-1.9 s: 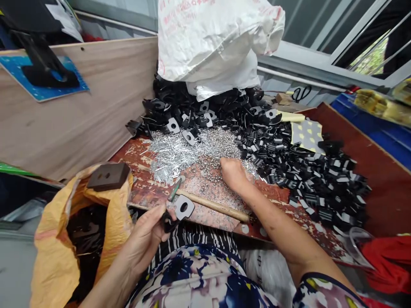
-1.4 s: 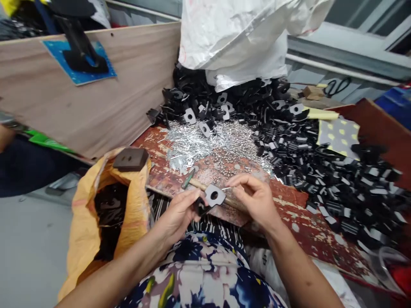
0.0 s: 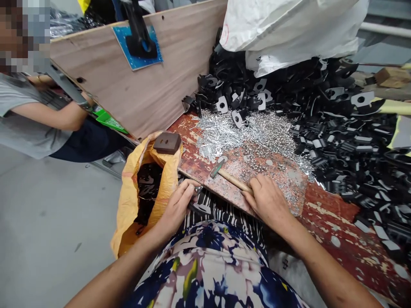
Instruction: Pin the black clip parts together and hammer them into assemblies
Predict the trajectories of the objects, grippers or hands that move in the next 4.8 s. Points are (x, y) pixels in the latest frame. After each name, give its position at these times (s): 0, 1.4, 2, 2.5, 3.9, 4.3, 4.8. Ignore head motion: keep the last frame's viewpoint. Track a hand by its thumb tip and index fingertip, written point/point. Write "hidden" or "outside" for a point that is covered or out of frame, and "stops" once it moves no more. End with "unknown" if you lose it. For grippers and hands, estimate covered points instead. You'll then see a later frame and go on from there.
wooden-handled hammer with green head: (245, 188) (254, 194) stops
black clip bracket with holed plate: (238, 119) (238, 119) (223, 158) (233, 182) (259, 183) (251, 183) (243, 168)
small black clip lever: hidden hidden hidden (305, 145) (266, 190) (255, 188) (249, 178)
right hand: (245, 190)/(249, 191) (243, 159)/(240, 158) (245, 155)/(233, 154) (316, 146)/(304, 140) (270, 186)/(263, 177) (270, 179)/(260, 171) (275, 174)/(274, 178)

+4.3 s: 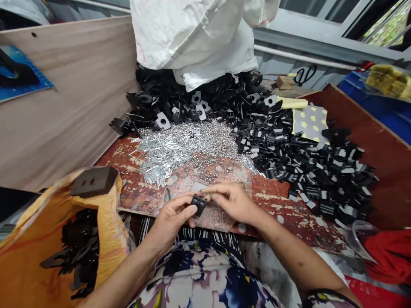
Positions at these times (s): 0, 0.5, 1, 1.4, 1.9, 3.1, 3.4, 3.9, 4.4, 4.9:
wooden-handled hammer with green head: (208, 204) (208, 204) (208, 204) (208, 204) (208, 204) (208, 204) (204, 195) (214, 183) (200, 200) (198, 214)
black clip bracket with holed plate: (198, 198) (188, 185) (192, 194) (187, 193) (176, 196) (165, 213) (136, 243) (144, 223) stops
small black clip lever: (199, 204) (191, 197) (187, 205) (180, 202) (170, 205) (166, 211) (131, 234) hidden hidden hidden
thin silver metal pin: hidden hidden hidden hidden (202, 180) (173, 212) hidden hidden hidden hidden
left hand: (199, 206)/(199, 210) (199, 205)/(197, 205) (199, 205)/(189, 217) (184, 200)/(176, 210) (167, 197)/(173, 201) (169, 213)/(170, 214) (130, 235)/(139, 225) (147, 209)/(153, 220) (142, 208)/(147, 223) (142, 208)/(146, 222)
right hand: (213, 189)/(202, 185) (218, 182)/(219, 185) (218, 169)/(215, 170) (222, 163)/(216, 160) (210, 177)/(206, 177) (177, 211)/(171, 217) (191, 202)/(187, 199) (204, 186)/(201, 182) (198, 211)/(178, 194) (193, 216)/(174, 202)

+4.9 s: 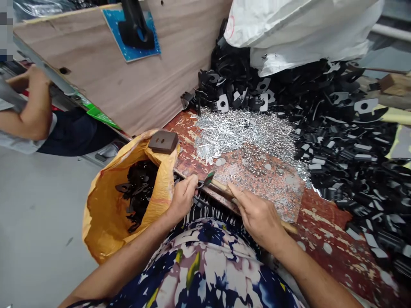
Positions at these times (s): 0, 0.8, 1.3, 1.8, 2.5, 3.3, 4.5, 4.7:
wooden-handled hammer with green head: (245, 203) (268, 201) stops
black clip bracket with holed plate: hidden hidden (254, 97) (265, 131) (250, 165) (246, 176) (284, 179) (274, 180)
small black clip lever: hidden hidden hidden hidden (305, 148) (291, 179) (281, 188) (272, 188)
left hand: (197, 176)/(196, 189) (138, 170)/(140, 170) (202, 172)/(200, 181) (249, 140)/(249, 144) (247, 163)/(242, 163) (243, 174)/(238, 174) (285, 188)/(283, 192) (279, 189)/(273, 194)
right hand: (242, 202)/(229, 183) (259, 170)/(251, 168) (256, 101)/(251, 104) (274, 137)/(275, 137) (304, 146)/(303, 147) (297, 178)/(290, 175) (286, 186)/(278, 177) (280, 190)/(270, 181)

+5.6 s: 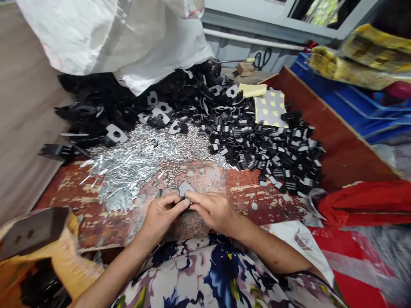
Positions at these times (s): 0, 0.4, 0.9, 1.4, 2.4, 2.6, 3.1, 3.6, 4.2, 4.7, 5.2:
wooden-handled hammer with green head: (198, 209) (198, 209) (198, 209) (198, 209) (198, 209) (198, 209) (198, 209) (187, 212) (140, 245) (165, 222) (173, 213)
black clip bracket with holed plate: (186, 192) (188, 200) (183, 198) (158, 202) (134, 224) (127, 246) (130, 255) (122, 262) (121, 255) (101, 270) hidden
small black clip lever: (184, 202) (181, 207) (172, 207) (150, 214) (129, 234) (122, 257) (126, 253) hidden hidden hidden hidden
thin silver metal pin: hidden hidden (229, 178) (162, 203) (134, 228) hidden hidden hidden hidden hidden hidden
left hand: (190, 200)/(178, 214) (184, 206)/(173, 218) (171, 199)/(170, 206) (149, 198)/(155, 207) (119, 232)/(131, 228) (118, 249)/(128, 249) (128, 264)/(130, 248) (106, 251)/(122, 244) (110, 241)/(120, 254) (74, 263)/(89, 255) (62, 261)/(66, 260)
right hand: (191, 210)/(181, 195) (251, 171)/(245, 172) (230, 179)/(228, 179) (169, 198)/(164, 202) (143, 222)/(134, 230) (133, 243)/(123, 252) (135, 244)/(130, 251) (188, 211)/(194, 209) (159, 232)/(133, 225) (166, 222)/(165, 215) (179, 127)/(174, 131)

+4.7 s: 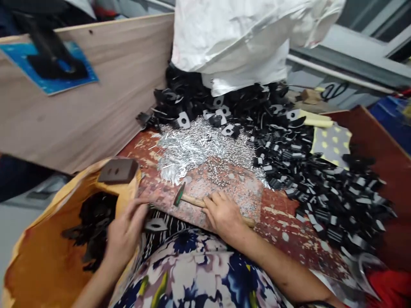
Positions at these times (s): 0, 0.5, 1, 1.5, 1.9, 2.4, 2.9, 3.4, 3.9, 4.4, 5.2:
wooden-handled hammer with green head: (213, 208) (230, 205) stops
black clip bracket with holed plate: (231, 130) (228, 129) (195, 197) (196, 189) (191, 183) (219, 195) (226, 189) (213, 185) (218, 189) (215, 190) (214, 192)
small black clip lever: hidden hidden hidden (260, 161) (254, 177) (266, 180) (229, 196) (215, 190) (222, 198) (216, 195) (212, 197)
left hand: (142, 207)/(147, 206) (139, 201)/(138, 202) (204, 206)/(204, 196) (203, 199)/(199, 202) (194, 188)/(191, 195) (225, 198)/(219, 204) (233, 194)/(234, 198) (218, 193)/(215, 199) (227, 201)/(221, 207) (224, 198)/(213, 206) (217, 192)/(208, 201)
right hand: (204, 208)/(203, 202) (237, 132)/(230, 133) (209, 198)/(207, 191) (263, 161)/(258, 156) (260, 174)/(257, 172) (264, 184)/(258, 180) (237, 195)/(228, 187) (242, 175)/(238, 170) (235, 204)/(226, 195) (272, 200)/(265, 196) (252, 168)/(250, 156)

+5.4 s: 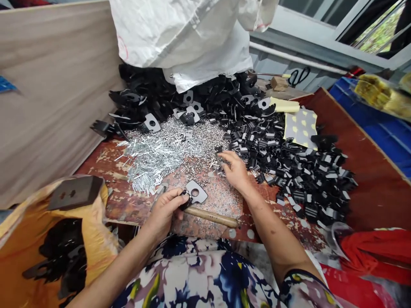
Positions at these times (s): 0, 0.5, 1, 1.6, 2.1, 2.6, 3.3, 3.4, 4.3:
wooden-handled hammer with green head: (200, 214) (200, 214) (200, 214) (200, 214) (200, 214) (200, 214) (200, 214) (200, 214) (192, 221)
black clip bracket with holed plate: (194, 193) (191, 194) (195, 197) (194, 225) (184, 235) (175, 233) (164, 224) (167, 219) (138, 235)
small black clip lever: (186, 201) (181, 201) (186, 204) (182, 234) (171, 243) (169, 245) hidden hidden hidden
thin silver metal pin: hidden hidden hidden (232, 221) (200, 231) (170, 237) (161, 239) hidden hidden
left hand: (190, 196)/(181, 206) (186, 195)/(180, 203) (190, 200)/(185, 204) (187, 228)/(184, 229) (169, 228)/(177, 232) (166, 229)/(173, 228) (161, 227)/(160, 234) (163, 225)/(160, 235) (134, 222)/(142, 232)
right hand: (226, 163)/(219, 155) (238, 192)/(230, 191) (245, 227)/(241, 221) (235, 222)/(231, 209) (206, 228)/(208, 226) (175, 234)/(175, 237) (168, 238)/(168, 248) (168, 237)/(167, 245) (195, 230)/(180, 216)

